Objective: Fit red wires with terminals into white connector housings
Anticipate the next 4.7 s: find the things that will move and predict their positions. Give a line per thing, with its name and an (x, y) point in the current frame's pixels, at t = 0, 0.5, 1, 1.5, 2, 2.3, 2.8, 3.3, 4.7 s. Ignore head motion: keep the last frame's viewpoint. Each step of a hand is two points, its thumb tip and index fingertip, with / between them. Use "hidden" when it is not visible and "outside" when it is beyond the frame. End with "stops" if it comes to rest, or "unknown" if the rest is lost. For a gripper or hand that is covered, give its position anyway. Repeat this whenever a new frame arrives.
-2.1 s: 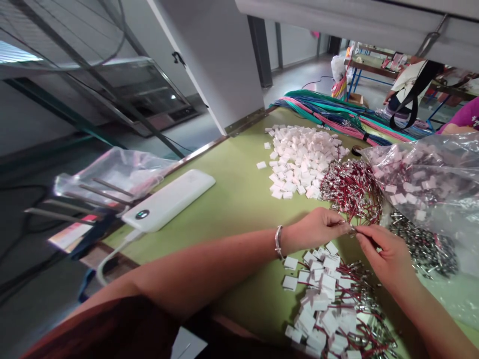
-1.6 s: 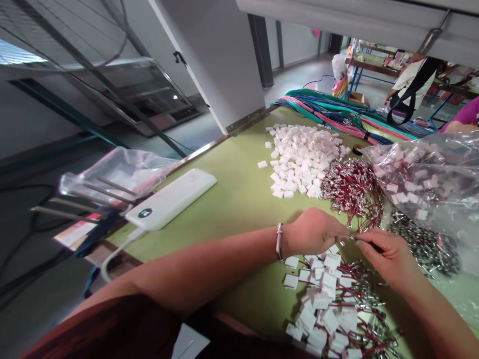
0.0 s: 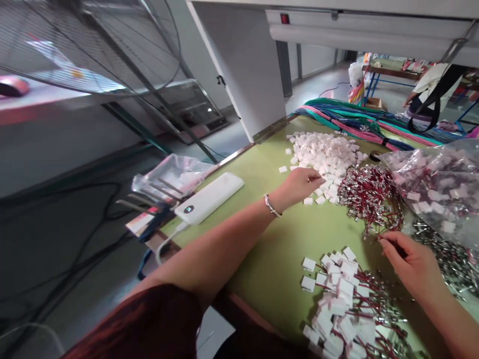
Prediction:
white connector housing: hidden hidden (358, 229) (361, 239) (362, 245) (361, 249) (362, 239) (355, 258) hidden
red wire with terminals: (379, 238) (376, 237) (373, 236) (372, 240) (372, 244) (372, 248) (372, 243) (366, 265) hidden
red wire with terminals: hidden hidden hidden hidden hidden hidden hidden (362, 223) (367, 243)
left hand: (323, 182)/(318, 191) (327, 203)/(324, 201) (364, 237)/(364, 234) (366, 247)/(365, 240) (368, 256)/(365, 249) (364, 265)/(364, 252) (369, 248)/(367, 241) (359, 224)/(356, 235) (358, 242)/(359, 252)
right hand: (382, 242)/(378, 243) (381, 241)/(375, 242) (382, 243)/(374, 240) (380, 245)/(374, 244) (374, 250)/(371, 256) (372, 252)/(374, 266) (374, 246)/(373, 255) (371, 270)/(365, 276) (375, 249)/(367, 255)

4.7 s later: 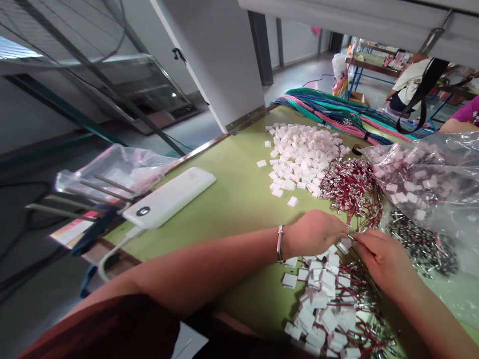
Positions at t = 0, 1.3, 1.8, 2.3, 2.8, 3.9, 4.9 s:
white connector housing: hidden (301, 195) (335, 223) (340, 222) (342, 228) (345, 232) (340, 244)
red wire with terminals: (350, 236) (355, 230) (353, 235) (352, 233) (351, 234) (352, 237) (350, 247)
left hand: (341, 235)/(342, 245) (301, 200)/(302, 203) (346, 216)/(339, 220) (343, 222)/(348, 222) (345, 224)/(346, 227) (349, 229)/(347, 228) (337, 230)/(316, 240)
right hand: (357, 241)/(349, 247) (362, 237)/(355, 236) (359, 240)/(354, 243) (359, 239)/(355, 239) (359, 241)/(353, 241) (357, 242)/(357, 251) (345, 272)/(342, 258)

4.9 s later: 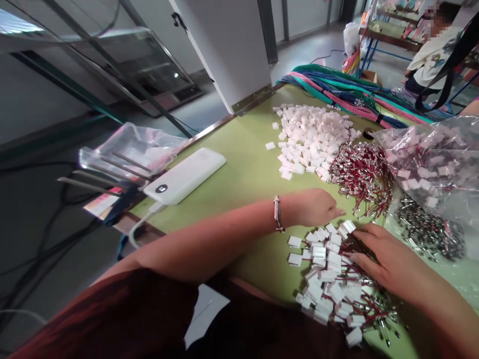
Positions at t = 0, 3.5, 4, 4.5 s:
clear plastic bag of assembled wires: (433, 160) (471, 160) (473, 165) (456, 161)
small bunch of wires with white housings: hidden (330, 272) (330, 272) (328, 294)
left hand: (346, 213)/(325, 222) outside (467, 143)/outside (298, 328)/(320, 251)

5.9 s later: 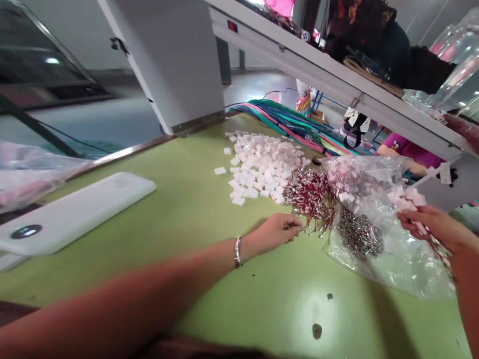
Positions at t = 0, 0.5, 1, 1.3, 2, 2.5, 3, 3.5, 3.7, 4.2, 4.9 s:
tangled red wires with terminals: hidden hidden hidden hidden hidden (302, 240) (309, 254) (310, 259) stops
left hand: (301, 231)/(299, 235) (295, 228)/(299, 232) (313, 220)/(311, 220) (330, 231)/(330, 221) (298, 232)/(303, 237) (293, 238)/(293, 239) (307, 242)/(310, 242) (315, 236)/(311, 240) (313, 235)/(309, 239) (306, 238)/(311, 230) (320, 241)/(311, 244)

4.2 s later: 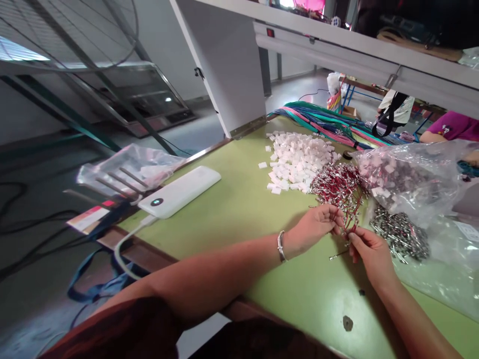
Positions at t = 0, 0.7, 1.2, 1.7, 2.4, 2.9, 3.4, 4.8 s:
red wire with terminals: hidden hidden hidden hidden hidden hidden (330, 214) (338, 249)
left hand: (337, 227)/(341, 220) (351, 231)/(342, 234) (352, 232)/(344, 235) (351, 237)/(345, 247) (352, 226)/(344, 239) (354, 234)/(348, 246) (338, 216)/(332, 227) (336, 246)/(339, 254)
right hand: (349, 234)/(345, 235) (342, 239)/(337, 245) (341, 240)/(341, 249) (357, 253)/(348, 246) (343, 239)/(344, 233) (340, 241)/(338, 228) (389, 233)/(383, 231) (348, 253)/(347, 262)

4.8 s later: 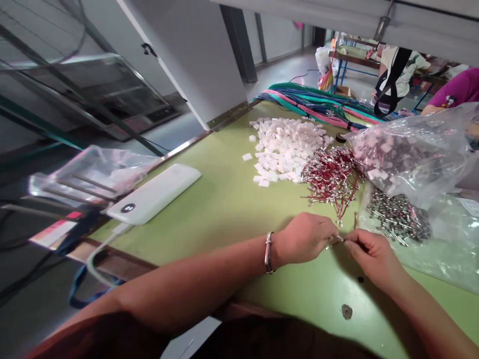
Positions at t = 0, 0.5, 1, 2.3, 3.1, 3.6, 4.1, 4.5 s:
red wire with terminals: (334, 239) (320, 268) (319, 283) stops
red wire with terminals: hidden (323, 197) (327, 216) (318, 251) (315, 276) stops
red wire with terminals: hidden hidden hidden (329, 204) (335, 223) (334, 241) (313, 268) (313, 268)
left hand: (332, 236)/(336, 244) (328, 202)/(323, 217) (337, 220)/(334, 228) (331, 211)/(335, 214) (335, 227)/(335, 234) (327, 239)/(328, 245) (328, 206)/(337, 203) (330, 214)/(327, 223)
right hand: (345, 242)/(344, 252) (344, 268)/(346, 279) (380, 216)/(378, 219) (349, 251)/(344, 259) (353, 227)/(350, 228) (342, 241)/(342, 252) (359, 247)/(357, 258) (380, 227)/(381, 230)

